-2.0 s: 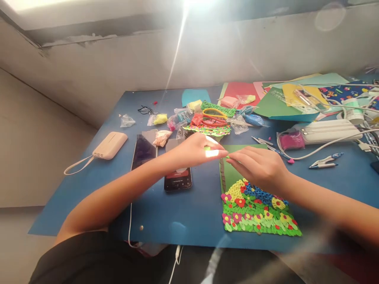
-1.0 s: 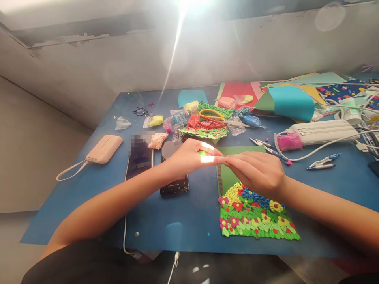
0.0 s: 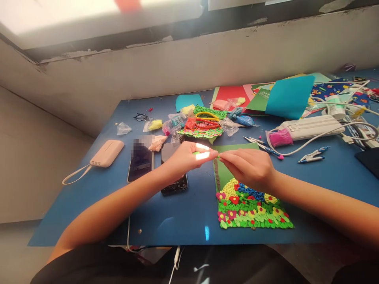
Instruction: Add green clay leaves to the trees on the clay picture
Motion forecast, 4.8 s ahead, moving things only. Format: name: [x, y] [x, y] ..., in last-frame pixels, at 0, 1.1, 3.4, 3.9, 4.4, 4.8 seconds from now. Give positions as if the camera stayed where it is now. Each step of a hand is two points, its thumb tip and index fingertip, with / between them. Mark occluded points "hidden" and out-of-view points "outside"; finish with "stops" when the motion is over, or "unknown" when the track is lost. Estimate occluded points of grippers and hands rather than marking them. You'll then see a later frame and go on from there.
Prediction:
green clay lump: [197, 153] [203, 163] hidden hidden hidden hidden
small green clay leaf: [219, 155] [224, 163] hidden hidden hidden hidden
left hand: [227, 156]/[210, 165] [226, 160]/[218, 169] [138, 166]/[117, 164] [145, 170]/[123, 168] unknown
right hand: [222, 160]/[221, 159] [220, 169]/[223, 169] [239, 162]/[230, 165] [235, 163]/[231, 162] [229, 172]/[234, 173] [234, 178]/[236, 179]

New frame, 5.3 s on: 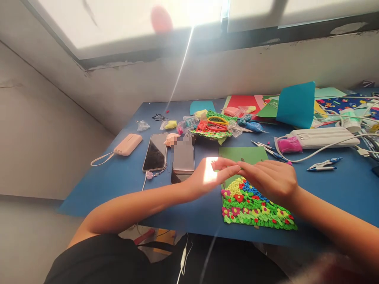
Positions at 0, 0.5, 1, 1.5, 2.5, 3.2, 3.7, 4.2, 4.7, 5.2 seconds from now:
small green clay leaf: hidden [238, 165] [238, 168] [236, 165] hidden [236, 164] [235, 166] [235, 166] [227, 157] [223, 158]
left hand: [245, 167]/[239, 175] [243, 164]/[235, 169] [243, 166]/[234, 176] [241, 163]/[233, 171] [239, 163]/[232, 172] [239, 164]/[232, 171] [238, 163]/[232, 169] [238, 163]/[229, 172] [209, 160]/[212, 160] [209, 162]/[217, 155]
right hand: [240, 170]/[240, 166] [239, 169]/[239, 164] [241, 170]/[238, 168] [237, 167]/[236, 167] [237, 169]/[237, 166] [237, 170]/[237, 167] [237, 170]/[237, 166] [235, 170]/[235, 166] [230, 158]/[229, 158] [225, 159]/[225, 159]

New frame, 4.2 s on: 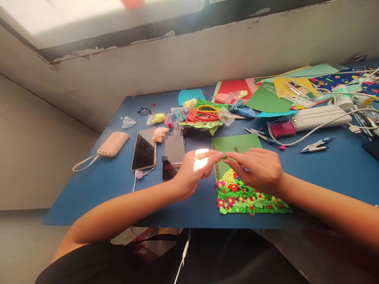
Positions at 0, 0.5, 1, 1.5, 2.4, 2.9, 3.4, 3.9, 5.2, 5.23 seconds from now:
green clay lump: hidden hidden hidden hidden hidden [213, 159] hidden hidden [202, 164] [202, 163]
small green clay leaf: [225, 157] [219, 148] [215, 148] stops
left hand: [228, 153]/[220, 163] [200, 152]/[203, 152] [200, 155]/[209, 147] [202, 156]/[210, 149] [204, 159]/[212, 149] [219, 161]/[223, 146] [226, 178]/[240, 165] [216, 164]/[216, 173] [221, 158]/[223, 165] [222, 158]/[222, 165]
right hand: [226, 160]/[226, 157] [222, 149]/[221, 149] [217, 150]/[217, 149] [222, 150]/[220, 149] [221, 150]/[223, 152] [222, 170]/[220, 160] [236, 178]/[224, 179] [241, 167]/[227, 158] [230, 164]/[224, 160] [229, 165]/[224, 161]

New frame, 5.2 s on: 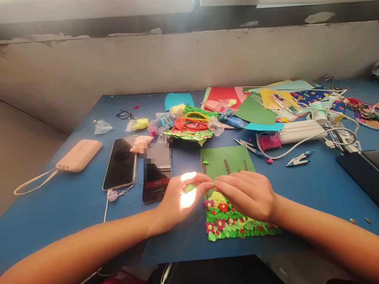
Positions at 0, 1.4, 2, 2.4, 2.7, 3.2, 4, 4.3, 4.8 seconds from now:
small green clay leaf: [213, 183] [212, 184] [211, 183] [212, 184] [214, 185] [214, 186] [213, 186] [213, 186] [207, 161]
left hand: [212, 182]/[213, 189] [214, 188]/[212, 188] [214, 185]/[212, 186] [216, 189]/[211, 189] [216, 186]/[213, 195] [214, 185]/[210, 192] [214, 186]/[210, 191] [216, 188]/[210, 193] [186, 162]/[192, 159]
right hand: [220, 190]/[216, 186] [220, 188]/[216, 187] [216, 190]/[215, 185] [220, 190]/[214, 187] [217, 193]/[216, 189] [220, 193]/[216, 189] [218, 190]/[216, 187] [218, 191]/[215, 189] [210, 161]/[208, 162]

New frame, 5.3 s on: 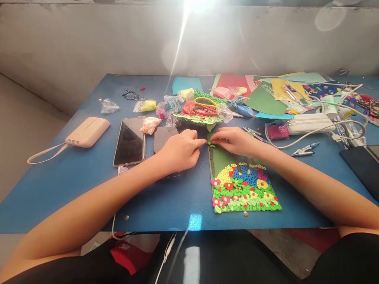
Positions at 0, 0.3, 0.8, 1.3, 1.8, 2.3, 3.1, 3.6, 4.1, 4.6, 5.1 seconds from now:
green clay lump: hidden hidden hidden [200, 141] [210, 146] [197, 142] [202, 145] [198, 147] [194, 149] [196, 154] [199, 160]
left hand: [195, 147]/[203, 143] [198, 149]/[206, 144] [198, 149]/[205, 144] [204, 144]/[209, 128] [221, 148]/[227, 140] [215, 139]/[207, 148] [223, 143]/[202, 157] [222, 144]/[206, 154] [223, 150]/[210, 153] [229, 152]/[203, 163] [234, 159]/[211, 169]
right hand: [215, 141]/[209, 143] [215, 142]/[210, 144] [223, 142]/[211, 144] [219, 140]/[211, 135] [219, 150]/[217, 152] [223, 142]/[229, 144] [223, 150]/[215, 143] [223, 149]/[219, 148] [221, 151]/[220, 149] [221, 153]/[217, 153] [223, 158]/[218, 156]

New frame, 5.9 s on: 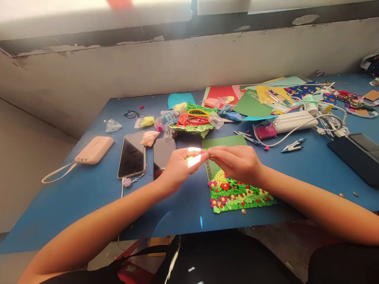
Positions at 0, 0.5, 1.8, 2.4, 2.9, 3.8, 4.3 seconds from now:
green clay lump: [190, 159] hidden [188, 158] [188, 142] [192, 145] [192, 147] [199, 152]
small green clay leaf: [208, 154] hidden [210, 154] [205, 145] [204, 147] [206, 148] hidden
left hand: [217, 156]/[209, 161] [218, 155]/[197, 165] [214, 154]/[203, 161] [191, 152]/[197, 149] [195, 154]/[200, 149] [194, 154]/[203, 147] [205, 153]/[214, 147]
right hand: [214, 157]/[209, 155] [213, 157]/[210, 156] [213, 157]/[211, 155] [207, 146]/[205, 147] [207, 146]/[205, 148] [210, 146]/[209, 148] [206, 156]/[204, 157]

